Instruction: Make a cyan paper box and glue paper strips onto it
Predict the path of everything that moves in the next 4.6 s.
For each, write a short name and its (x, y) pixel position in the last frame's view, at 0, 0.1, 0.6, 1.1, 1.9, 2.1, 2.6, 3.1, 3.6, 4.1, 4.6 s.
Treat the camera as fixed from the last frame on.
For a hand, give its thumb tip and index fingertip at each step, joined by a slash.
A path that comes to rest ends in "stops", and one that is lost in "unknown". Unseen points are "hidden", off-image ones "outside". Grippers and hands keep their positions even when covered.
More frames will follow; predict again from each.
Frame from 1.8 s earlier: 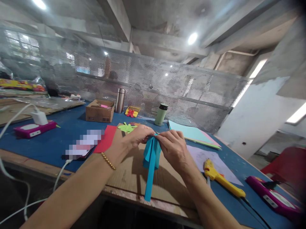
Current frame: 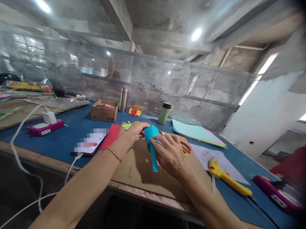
cyan paper box with strip handle: (151, 136) (151, 136) (152, 137) (154, 143) (157, 153) (155, 153) (155, 153) (154, 153) (149, 163) stops
left hand: (153, 125)/(147, 126) (153, 125)/(146, 126) (153, 127)/(147, 127) (159, 122)/(159, 122) (162, 142)/(160, 145) (164, 141)/(161, 146) (164, 141)/(157, 145) (163, 141)/(154, 144) (157, 155)/(151, 155) (153, 152)/(155, 153) (152, 153)/(155, 148)

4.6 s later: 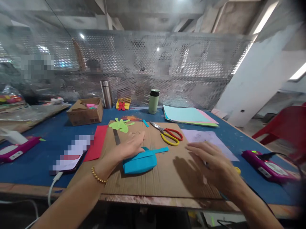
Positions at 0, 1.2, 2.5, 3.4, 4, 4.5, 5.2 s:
cyan paper box with strip handle: (140, 162) (141, 165) (149, 159) stops
yellow hot glue gun: (237, 170) (212, 155) (166, 148) (164, 148) stops
left hand: (142, 150)/(145, 144) (149, 151)/(137, 156) (155, 167)/(145, 160) stops
right hand: (193, 155)/(186, 151) (213, 164)/(209, 160) (169, 152)/(164, 151) (167, 153)/(163, 154) stops

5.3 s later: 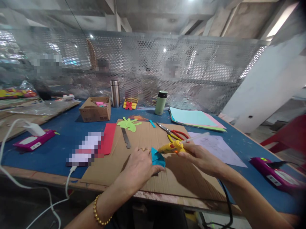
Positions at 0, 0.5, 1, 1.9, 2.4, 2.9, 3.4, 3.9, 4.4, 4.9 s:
yellow hot glue gun: (175, 148) (175, 147) (174, 148) (172, 147) (172, 148) (226, 149) (224, 159) stops
right hand: (176, 152)/(173, 154) (175, 151)/(171, 152) (176, 151)/(173, 155) (174, 151)/(173, 154) (174, 151)/(171, 153) (228, 160)/(226, 159) (198, 149)/(194, 151) (170, 149)/(172, 150) (163, 151)/(164, 148) (162, 147)/(164, 146)

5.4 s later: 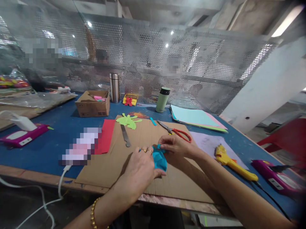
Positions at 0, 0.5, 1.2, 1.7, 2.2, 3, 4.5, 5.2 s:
cyan paper box with strip handle: (159, 160) (159, 161) (159, 161) (159, 161) (160, 162) (159, 163) (154, 164) (149, 165)
left hand: (165, 174)/(154, 158) (165, 175)/(153, 159) (165, 174)/(154, 157) (166, 173)/(155, 156) (165, 174)/(155, 156) (164, 174)/(156, 156) (164, 160)/(156, 157) (142, 149)/(143, 149)
right hand: (159, 147)/(162, 149) (157, 149)/(158, 152) (157, 151)/(157, 152) (157, 151)/(157, 151) (157, 151)/(158, 151) (166, 152)/(156, 156) (164, 145)/(158, 145) (161, 146)/(159, 151)

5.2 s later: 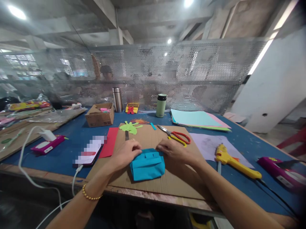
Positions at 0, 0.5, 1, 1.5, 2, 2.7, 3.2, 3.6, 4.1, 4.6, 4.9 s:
cyan paper box with strip handle: (148, 165) (160, 147) (161, 140) (164, 150) (165, 149) (159, 135) (158, 132) (165, 143) (165, 146) stops
left hand: (141, 150)/(141, 151) (158, 134)/(159, 137) (157, 128)/(159, 127) (165, 141)/(166, 144) (165, 139)/(166, 142) (159, 132)/(160, 127) (160, 133)/(159, 129) (164, 145)/(164, 141) (162, 148)/(163, 145) (161, 147)/(163, 145) (163, 145)/(163, 144)
right hand: (158, 148)/(158, 152) (168, 135)/(165, 143) unknown

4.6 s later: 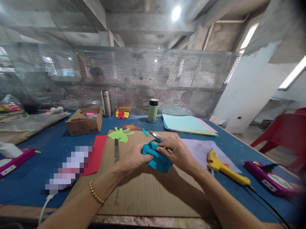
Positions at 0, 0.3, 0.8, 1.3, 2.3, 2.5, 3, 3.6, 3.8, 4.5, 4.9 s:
cyan paper box with strip handle: (157, 158) (157, 157) (156, 158) (154, 156) (153, 147) (148, 141) (151, 143) (153, 148) (152, 147) (156, 147) (155, 150)
left hand: (154, 158)/(157, 155) (157, 156)/(157, 154) (158, 159)/(157, 154) (157, 156)/(155, 151) (150, 144)/(149, 140) (144, 140)/(145, 134) (152, 141)/(150, 137) (151, 139)/(155, 142) (148, 136)/(154, 143) (147, 134)/(157, 139) (147, 135)/(159, 145)
right hand: (156, 148)/(156, 153) (156, 147)/(160, 154) (156, 148)/(157, 156) (157, 149)/(156, 155) (179, 130)/(173, 129) (168, 135)/(167, 125) (163, 140)/(160, 136) (159, 146)/(156, 148) (158, 148)/(156, 151) (156, 147)/(162, 153) (155, 149)/(156, 155)

